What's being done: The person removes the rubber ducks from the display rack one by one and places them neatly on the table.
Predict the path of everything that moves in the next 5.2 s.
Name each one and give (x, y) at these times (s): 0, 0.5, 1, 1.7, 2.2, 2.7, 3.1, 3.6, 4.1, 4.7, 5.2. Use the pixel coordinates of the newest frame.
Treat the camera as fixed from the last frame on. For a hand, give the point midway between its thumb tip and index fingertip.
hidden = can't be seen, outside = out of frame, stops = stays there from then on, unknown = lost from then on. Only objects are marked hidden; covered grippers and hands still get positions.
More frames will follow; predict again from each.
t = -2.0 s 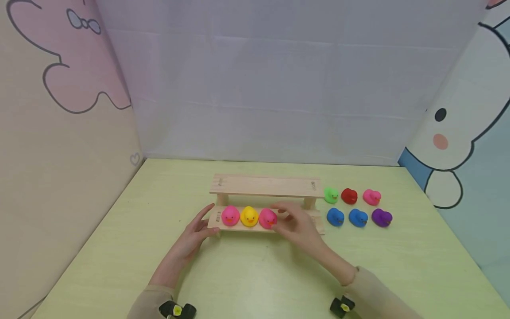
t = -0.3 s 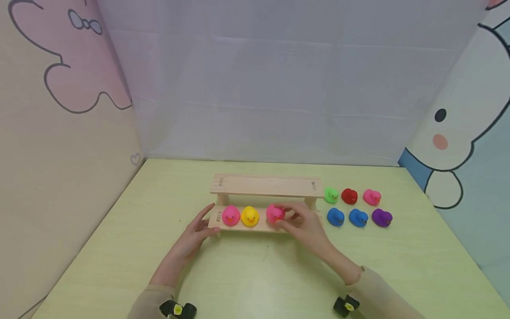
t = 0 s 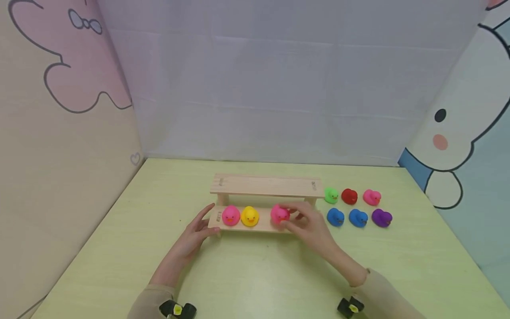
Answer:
pink rubber duck: (280, 215) (287, 215) (297, 217) (312, 221) (323, 223) (335, 225) (340, 231) (340, 240) (343, 245) stops
right hand: (279, 215) (286, 215) (298, 217) (314, 221) (325, 223) (337, 225) (342, 232) (342, 240) (343, 245) (344, 246) (344, 238)

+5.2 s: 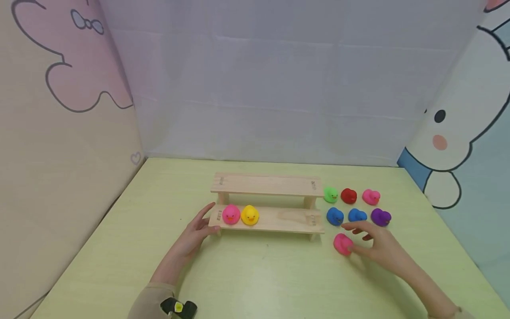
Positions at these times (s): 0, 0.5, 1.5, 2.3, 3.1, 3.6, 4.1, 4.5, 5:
right hand: (343, 237) (338, 224) (283, 210) (250, 215) stops

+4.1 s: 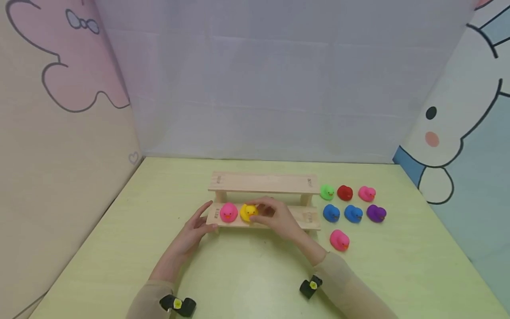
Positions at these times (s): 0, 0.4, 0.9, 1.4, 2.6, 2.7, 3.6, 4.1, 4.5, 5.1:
yellow rubber duck: (249, 213) (248, 213) (249, 212) (256, 212) (304, 206) (307, 207) (338, 216) (355, 222) (361, 232) (362, 241)
right hand: (246, 212) (246, 212) (246, 212) (253, 212) (305, 204) (309, 206) (340, 217) (356, 224) (362, 232) (362, 241)

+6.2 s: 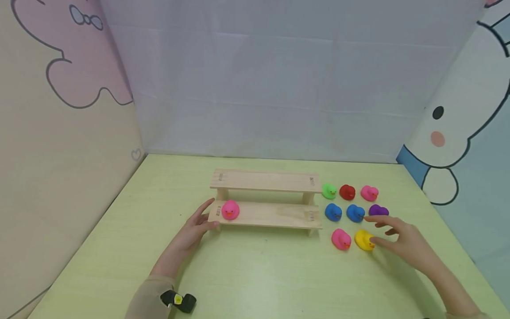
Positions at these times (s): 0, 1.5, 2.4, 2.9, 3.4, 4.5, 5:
right hand: (365, 230) (277, 207) (235, 206) (225, 209) stops

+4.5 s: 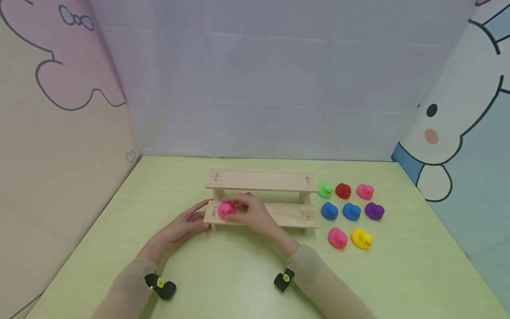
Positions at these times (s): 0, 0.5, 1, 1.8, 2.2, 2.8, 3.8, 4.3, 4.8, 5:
pink rubber duck: (226, 210) (227, 209) (230, 209) (250, 205) (268, 206) (305, 214) (359, 219) (377, 219) (385, 221) (388, 224)
right hand: (222, 210) (223, 208) (227, 208) (248, 203) (266, 206) (305, 212) (358, 217) (377, 218) (386, 221) (388, 223)

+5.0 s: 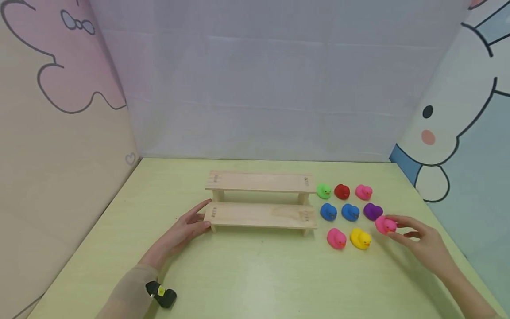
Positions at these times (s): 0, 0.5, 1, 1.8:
pink rubber duck: (386, 225) (386, 231) (384, 236) (384, 236)
right hand: (386, 224) (386, 229) (383, 236) (383, 236)

